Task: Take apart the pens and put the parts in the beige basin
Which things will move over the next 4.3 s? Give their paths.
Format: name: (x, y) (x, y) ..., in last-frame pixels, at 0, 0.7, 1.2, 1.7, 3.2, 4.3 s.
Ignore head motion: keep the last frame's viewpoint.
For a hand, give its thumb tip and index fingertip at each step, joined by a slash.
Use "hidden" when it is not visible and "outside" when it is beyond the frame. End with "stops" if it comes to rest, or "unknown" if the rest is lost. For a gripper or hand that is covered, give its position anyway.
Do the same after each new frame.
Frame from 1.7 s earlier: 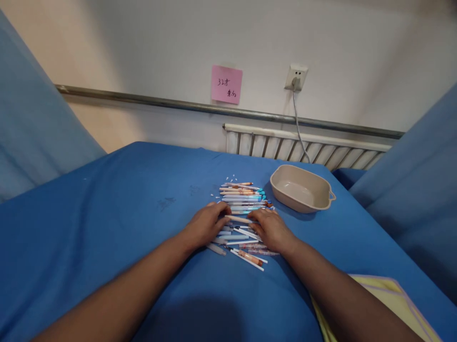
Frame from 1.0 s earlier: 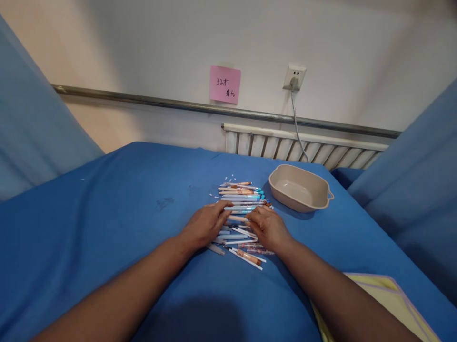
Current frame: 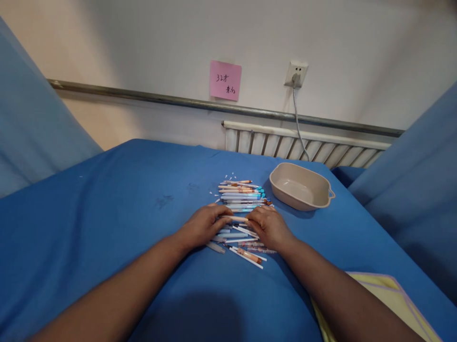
left hand: (231, 218)/(234, 220) (225, 212)/(227, 212) (224, 216)/(226, 218) (222, 217)/(223, 219) (241, 231)/(251, 224) (226, 214)/(230, 210)
right hand: (247, 222)/(246, 223) (254, 218)/(251, 212) (260, 220)/(254, 217) (260, 217)/(255, 214) (282, 212)/(277, 214) (252, 220)/(251, 216)

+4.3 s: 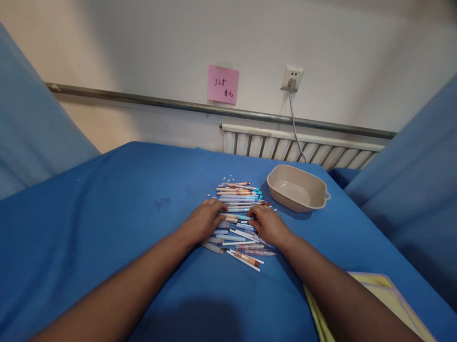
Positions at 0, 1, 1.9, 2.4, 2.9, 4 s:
peach and white pen: hidden hidden hidden (237, 217) (227, 219) hidden
left hand: (224, 217)/(228, 213) (235, 220)/(236, 213) (224, 210)/(226, 209) (226, 216)/(228, 212) (220, 209)/(223, 205) (228, 209)/(231, 211)
right hand: (250, 222)/(248, 218) (248, 223)/(244, 222) (258, 214)/(255, 213) (251, 220)/(250, 220) (256, 218)/(255, 218) (246, 213)/(243, 212)

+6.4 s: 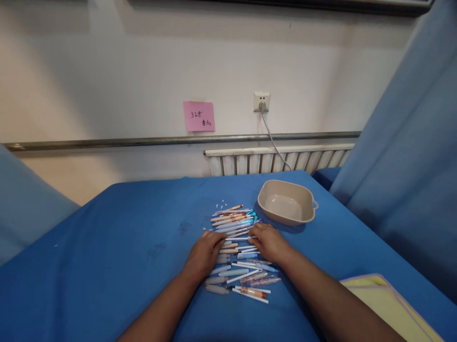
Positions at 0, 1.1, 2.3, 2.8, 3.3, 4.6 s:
left hand: (225, 242)/(229, 241) (224, 242)/(228, 234) (224, 241)/(225, 227) (221, 238)/(225, 232) (217, 235)/(219, 228) (221, 238)/(224, 236)

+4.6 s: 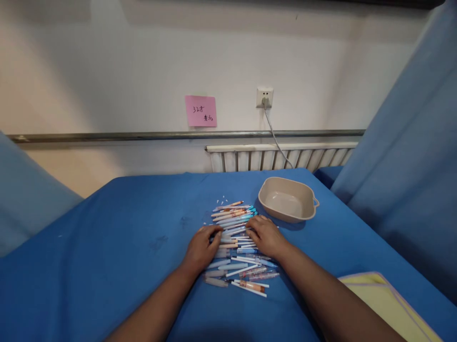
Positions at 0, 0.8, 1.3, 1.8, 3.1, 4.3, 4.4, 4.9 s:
light blue pen: hidden (232, 233) (233, 230) (233, 232) (219, 231) hidden hidden hidden
left hand: (221, 233)/(223, 231) (218, 231)/(221, 229) (222, 235)/(224, 226) (222, 233)/(225, 237) (209, 223)/(211, 221) (218, 231)/(222, 224) (218, 231)/(222, 224) (223, 235)/(225, 225)
right hand: (248, 232)/(247, 231) (244, 238)/(245, 233) (245, 232)/(242, 230) (242, 234)/(239, 234) (251, 232)/(251, 233) (249, 229)/(247, 228) (250, 227)/(246, 225) (250, 222)/(246, 225)

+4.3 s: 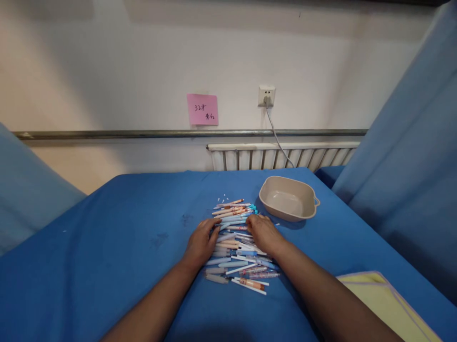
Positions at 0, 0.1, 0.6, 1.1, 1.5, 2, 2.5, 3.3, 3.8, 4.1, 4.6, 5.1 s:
white patterned pen: hidden hidden (236, 225) (234, 229) (233, 233) (233, 231) (235, 230) (223, 229) hidden hidden hidden hidden
left hand: (219, 228)/(223, 222) (219, 228)/(222, 221) (223, 232)/(226, 223) (224, 233)/(226, 226) (225, 232)/(227, 230) (227, 234)/(228, 224) (226, 235)/(229, 228) (216, 227)/(218, 222) (225, 233)/(230, 228) (222, 231)/(228, 225) (220, 230)/(223, 223) (224, 232)/(226, 229)
right hand: (249, 227)/(247, 226) (250, 225)/(247, 224) (250, 220)/(247, 223) (246, 227)/(244, 227) (240, 235)/(238, 237) (243, 232)/(240, 233) (245, 230)/(243, 231) (254, 229)/(254, 231) (249, 227)/(245, 223) (248, 226)/(247, 224) (248, 226)/(245, 223) (243, 232)/(239, 232)

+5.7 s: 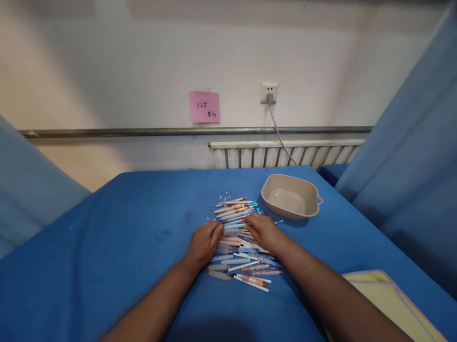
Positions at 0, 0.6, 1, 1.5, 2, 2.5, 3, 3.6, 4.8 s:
light blue pen: hidden hidden hidden hidden (238, 223) (235, 219) (234, 225) (230, 225) (227, 226)
left hand: (223, 228)/(225, 233) (219, 224)/(221, 227) (214, 221)/(215, 222) (224, 228)/(228, 224) (222, 230)/(228, 225) (220, 226)/(225, 217) (224, 227)/(228, 227) (224, 227)/(226, 219) (208, 216)/(211, 220)
right hand: (246, 227)/(243, 227) (250, 222)/(248, 216) (254, 227)/(254, 226) (250, 226)/(249, 219) (250, 228)/(249, 223) (250, 219)/(250, 221) (242, 229)/(241, 231) (243, 227)/(241, 227) (253, 222)/(250, 222)

